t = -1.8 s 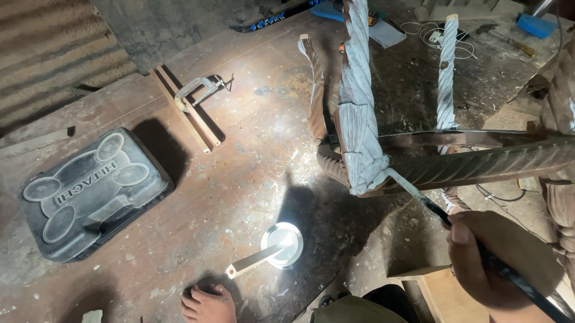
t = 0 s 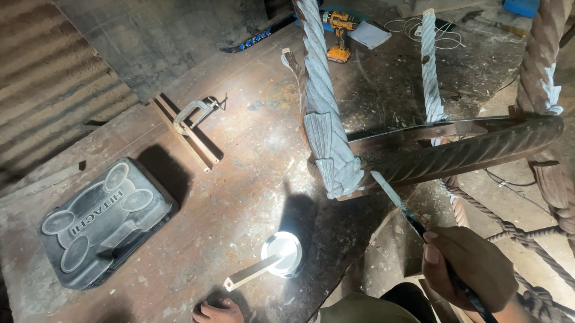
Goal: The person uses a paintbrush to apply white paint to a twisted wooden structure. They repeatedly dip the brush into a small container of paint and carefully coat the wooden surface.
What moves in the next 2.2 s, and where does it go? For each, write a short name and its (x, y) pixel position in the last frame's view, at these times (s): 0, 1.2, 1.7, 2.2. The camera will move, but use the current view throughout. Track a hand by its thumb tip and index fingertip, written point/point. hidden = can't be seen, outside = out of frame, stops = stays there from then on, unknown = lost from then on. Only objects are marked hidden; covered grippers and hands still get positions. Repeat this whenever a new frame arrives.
black-handled paintbrush: (434, 248) (395, 263) (403, 259) (410, 255)
right hand: (426, 251)/(424, 243) (393, 268)/(390, 255) (401, 265)/(400, 255) (408, 261)/(405, 251)

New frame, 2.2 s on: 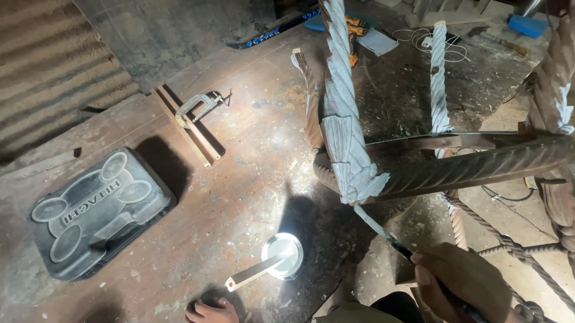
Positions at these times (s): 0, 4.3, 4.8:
black-handled paintbrush: (420, 266) (456, 248) (481, 220)
right hand: (419, 272)/(415, 261) (436, 229)/(438, 248) (448, 201)/(440, 200)

